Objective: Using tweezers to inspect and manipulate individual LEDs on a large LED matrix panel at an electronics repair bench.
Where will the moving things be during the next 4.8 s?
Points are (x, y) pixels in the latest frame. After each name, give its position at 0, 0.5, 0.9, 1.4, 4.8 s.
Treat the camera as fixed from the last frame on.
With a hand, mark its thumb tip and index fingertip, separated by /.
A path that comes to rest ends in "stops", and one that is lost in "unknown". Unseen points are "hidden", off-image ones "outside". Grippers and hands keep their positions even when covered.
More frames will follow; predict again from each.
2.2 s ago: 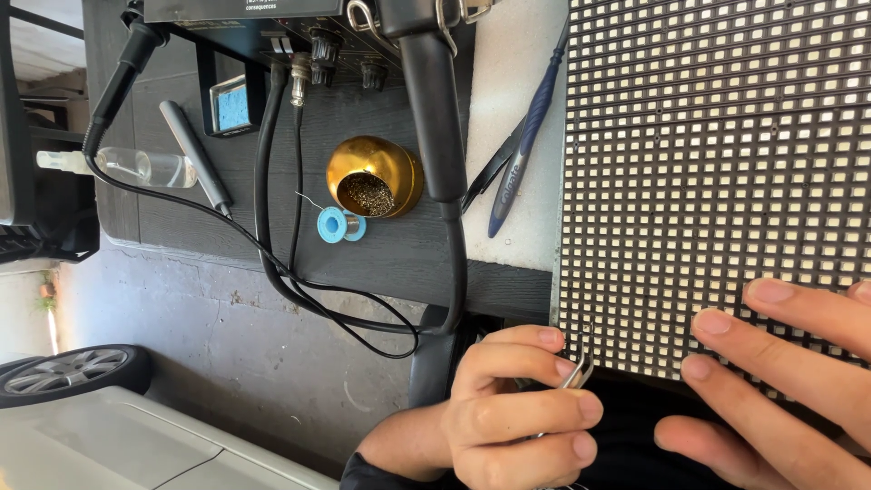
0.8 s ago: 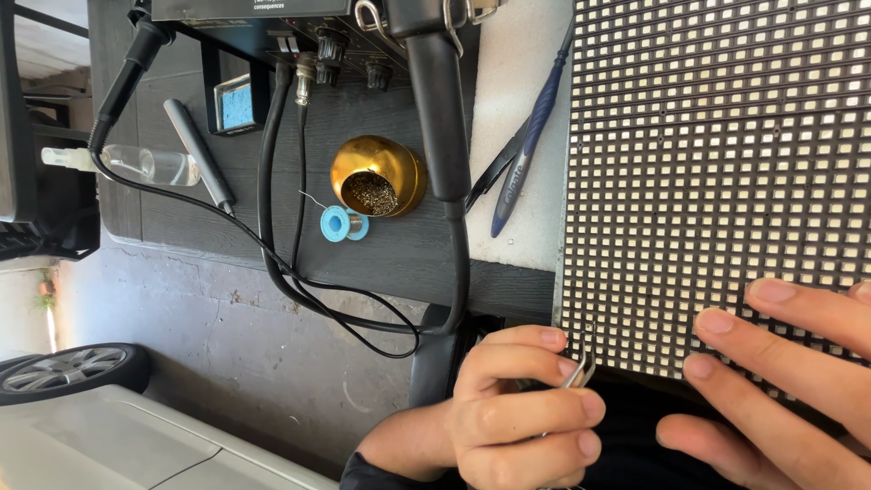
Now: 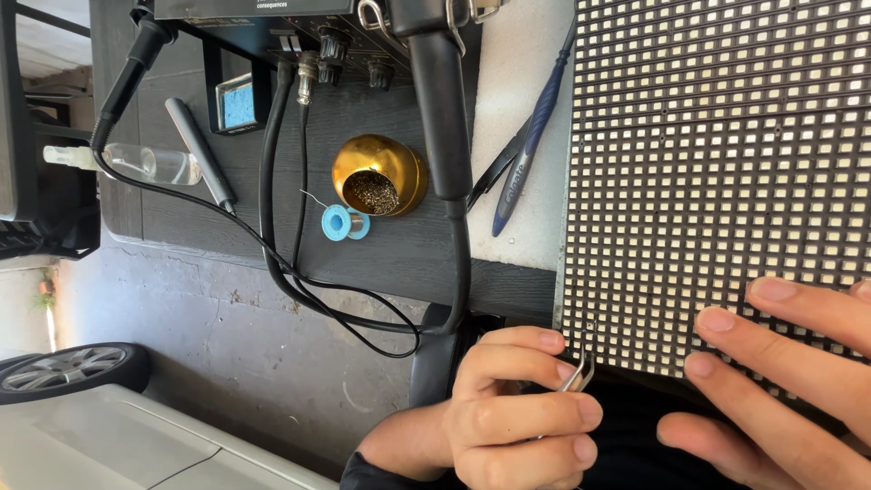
curved metal tweezers: (570, 385) (572, 384) (574, 381) (574, 382) (549, 448)
left hand: (577, 451)/(584, 447) (580, 449)/(587, 446) (584, 446)/(590, 444) (592, 440)/(593, 448) (487, 465)/(533, 454)
right hand: (676, 438)/(705, 369) (677, 440)/(705, 367) (677, 439)/(706, 368) (679, 438)/(707, 369) (636, 471)/(632, 426)

